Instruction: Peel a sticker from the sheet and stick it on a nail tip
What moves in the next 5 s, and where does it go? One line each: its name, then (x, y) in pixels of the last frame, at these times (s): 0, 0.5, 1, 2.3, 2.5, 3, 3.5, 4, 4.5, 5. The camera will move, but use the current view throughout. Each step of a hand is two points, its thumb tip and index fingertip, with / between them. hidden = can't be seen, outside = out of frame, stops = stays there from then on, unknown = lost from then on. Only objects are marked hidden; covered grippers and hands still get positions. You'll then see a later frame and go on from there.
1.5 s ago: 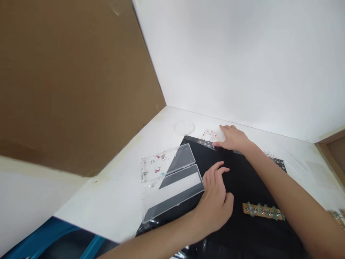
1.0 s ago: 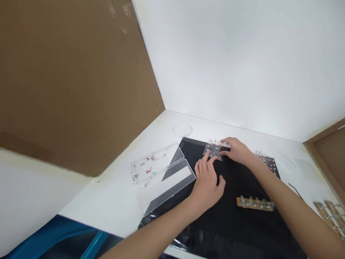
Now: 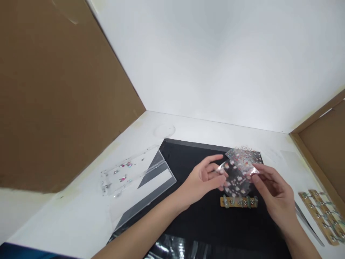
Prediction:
clear sticker sheet with white and orange designs: (237, 175) (235, 185) (241, 186) (238, 204) (236, 199) (234, 194) (234, 196) (231, 195) (228, 194) (228, 194)
left hand: (231, 176)/(223, 158) (240, 185)/(233, 186) (241, 192)/(235, 187) (249, 215)/(237, 182) (246, 207)/(237, 183) (243, 200)/(235, 187) (234, 196)/(236, 195) (235, 207)/(233, 205) (228, 205)/(234, 206) (232, 203)/(234, 207)
right hand: (252, 176)/(250, 165) (253, 183)/(254, 160) (257, 174)/(252, 167) (249, 192)/(244, 187) (250, 192)/(242, 187) (254, 199)/(243, 186) (241, 205)/(239, 202) (239, 208)/(238, 207) (239, 209)/(239, 210) (239, 209)/(240, 212)

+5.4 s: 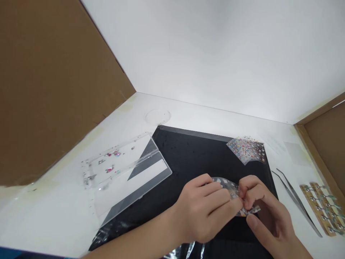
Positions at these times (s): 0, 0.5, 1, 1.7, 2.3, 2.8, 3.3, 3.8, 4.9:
clear sticker sheet with white and orange designs: (233, 194) (233, 193) (229, 182) (229, 181) (208, 158) stops
tiny nail sticker: hidden hidden (245, 201) (244, 199) (249, 191) (243, 185) (239, 184) (243, 187) (241, 187)
left hand: (236, 205)/(238, 206) (234, 204)/(240, 201) (234, 195)/(240, 193) (233, 188)/(238, 183) (214, 155)/(209, 135) (245, 186)/(235, 179) (244, 185)/(232, 174) (246, 198)/(237, 179) (239, 190)/(238, 174)
right hand: (246, 210)/(246, 212) (247, 208)/(248, 211) (249, 198)/(245, 200) (249, 193)/(244, 199) (253, 188)/(250, 192) (248, 184)/(240, 185) (248, 184)/(237, 184) (247, 184)/(242, 181) (252, 188)/(249, 179)

